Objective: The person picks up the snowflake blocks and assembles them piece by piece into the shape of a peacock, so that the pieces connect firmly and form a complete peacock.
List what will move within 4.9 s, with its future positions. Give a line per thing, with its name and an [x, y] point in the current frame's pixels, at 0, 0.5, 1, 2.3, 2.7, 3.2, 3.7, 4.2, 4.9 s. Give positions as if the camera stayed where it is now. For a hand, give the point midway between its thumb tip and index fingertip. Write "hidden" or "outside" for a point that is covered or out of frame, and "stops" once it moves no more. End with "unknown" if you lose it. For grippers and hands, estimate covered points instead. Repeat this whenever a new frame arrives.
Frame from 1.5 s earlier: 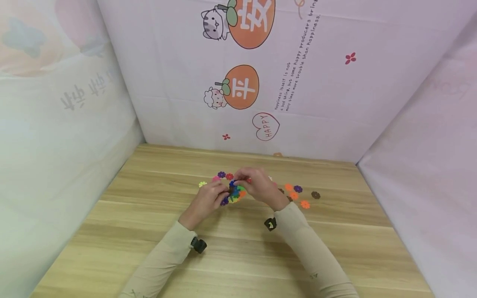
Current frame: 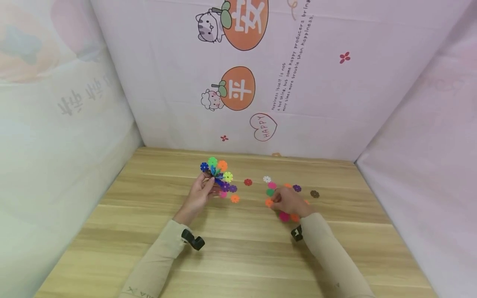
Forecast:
multicolored snowflake block peacock assembly: [218, 175] [219, 176] [222, 177] [216, 175] [214, 176] stops
blue snowflake block: [204, 167] [206, 168] [207, 170] [200, 171] [198, 175] [195, 179] [190, 174] [189, 171] [193, 171]
orange snowflake block: [269, 203] [268, 205] [244, 190] [235, 186] [229, 186] [228, 187] hidden hidden hidden
orange snowflake block: [235, 199] [235, 199] [235, 199] [235, 199] [235, 199] [235, 199] [235, 199] [234, 197] [236, 183]
left hand: [220, 175] [222, 177] [224, 179] [231, 184] [230, 184] [230, 184] [222, 186] [221, 186] [225, 187]
right hand: [276, 204] [271, 206] [246, 188] [241, 184] [237, 186] [237, 186] [239, 194] [238, 200] [242, 185]

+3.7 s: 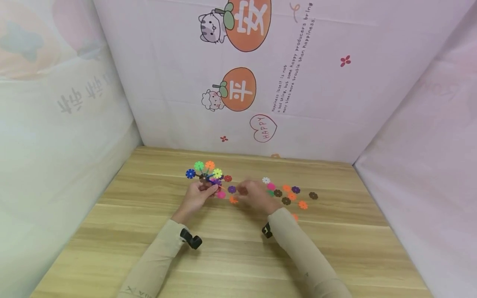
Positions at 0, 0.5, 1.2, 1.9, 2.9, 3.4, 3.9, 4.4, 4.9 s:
multicolored snowflake block peacock assembly: [208, 176] [207, 175] [211, 176] [215, 178] [217, 179] [214, 180] [195, 176] [182, 176] [188, 176]
blue snowflake block: [190, 174] [189, 171] [194, 172] [199, 173] [199, 174] [197, 176] [178, 171] [165, 170] [172, 169]
orange snowflake block: [233, 200] [234, 198] [236, 183] [233, 185] [232, 187] [230, 191] hidden hidden hidden
left hand: [222, 187] [221, 186] [225, 188] [229, 188] [231, 190] [225, 179] [208, 175] [195, 173] [203, 176]
right hand: [239, 195] [237, 200] [242, 186] [239, 186] [239, 186] [236, 189] [229, 190] [211, 191] [221, 187]

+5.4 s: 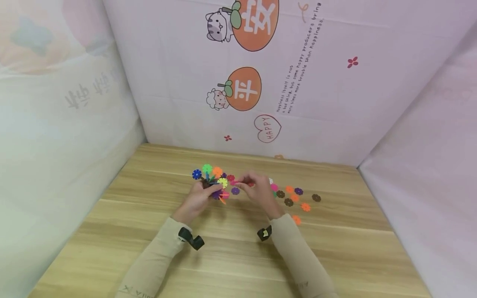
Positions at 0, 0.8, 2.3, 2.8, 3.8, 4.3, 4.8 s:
multicolored snowflake block peacock assembly: [213, 183] [218, 185] [201, 180] [211, 182] [211, 182] [209, 180] [191, 177]
blue snowflake block: [197, 174] [202, 176] [185, 172] [194, 175] [196, 179] [192, 173] [174, 171]
pink snowflake block: [225, 195] hidden [233, 198] [235, 184] [229, 185] [225, 184] hidden
left hand: [224, 181] [230, 186] [213, 179] [224, 181] [225, 182] [220, 178] [204, 174]
right hand: [241, 183] [243, 187] [235, 200] [239, 186] [233, 188] [232, 187] [224, 189]

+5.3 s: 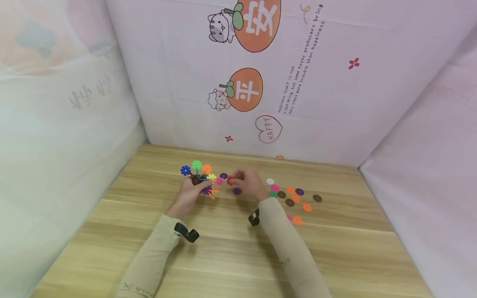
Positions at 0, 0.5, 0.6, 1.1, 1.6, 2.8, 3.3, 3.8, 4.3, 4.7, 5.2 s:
multicolored snowflake block peacock assembly: [202, 179] [219, 186] [221, 187] [223, 191] [208, 184] [216, 192] [220, 195] [217, 195] [181, 182] [182, 183] [207, 189]
blue snowflake block: [186, 171] [203, 175] [206, 175] [209, 179] [193, 172] [201, 176] [205, 178] [203, 176] [164, 170] [166, 170] [192, 175]
purple snowflake block: [237, 191] [237, 191] [237, 191] [237, 191] [237, 191] [233, 178] [232, 183] [229, 183] [190, 170] [190, 170] [217, 177]
yellow snowflake block: hidden hidden hidden [204, 186] [204, 186] [204, 186] [204, 186] [204, 186] [204, 186] [204, 187] [221, 179]
left hand: [215, 179] [231, 185] [233, 186] [236, 189] [220, 182] [224, 182] [229, 184] [225, 183] [187, 172] [186, 172] [212, 178]
right hand: [234, 182] [246, 179] [246, 181] [242, 188] [243, 189] [240, 179] [237, 184] [233, 183] [216, 183] [211, 189] [228, 181]

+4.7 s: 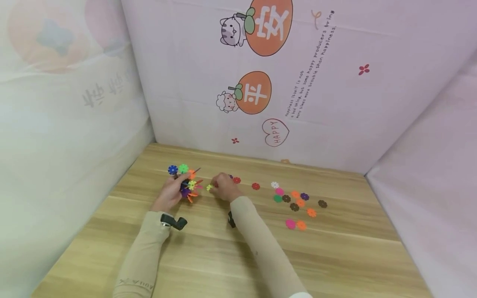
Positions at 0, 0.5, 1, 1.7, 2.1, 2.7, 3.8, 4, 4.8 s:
multicolored snowflake block peacock assembly: [188, 183] [212, 190] [223, 195] [218, 193] [205, 190] [211, 193] [228, 203] stops
blue snowflake block: [173, 170] [199, 175] [209, 181] [205, 178] [191, 175] [198, 176] [220, 182] stops
purple snowflake block: [197, 171] [223, 178] hidden hidden [215, 179] [222, 181] hidden hidden hidden
yellow snowflake block: [209, 188] [228, 180] [235, 189] [230, 188] [227, 188] [222, 188] [241, 202] [241, 204] [238, 206]
pink snowflake block: [222, 182] [222, 182] [222, 182] [222, 182] [222, 182] [233, 189] [241, 189] [241, 191] [237, 194]
left hand: [193, 172] [218, 179] [229, 185] [223, 182] [211, 180] [219, 184] [238, 193] stops
right hand: [216, 190] [234, 183] [241, 191] [237, 187] [227, 181] [236, 187] [246, 189] [245, 190] [243, 191]

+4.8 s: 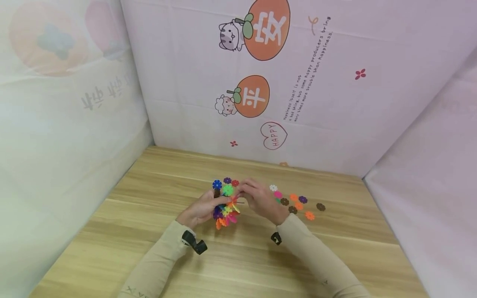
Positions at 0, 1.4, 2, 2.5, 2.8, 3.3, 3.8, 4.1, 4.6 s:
multicolored snowflake block peacock assembly: [226, 206] [217, 202] [217, 203] [219, 204] stops
yellow snowflake block: [236, 209] [228, 203] [228, 204] [231, 204] [232, 206] [234, 208] [233, 208] stops
left hand: [238, 195] [222, 189] [223, 189] [226, 189] [229, 190] [231, 193] [230, 192] [227, 192] [228, 188]

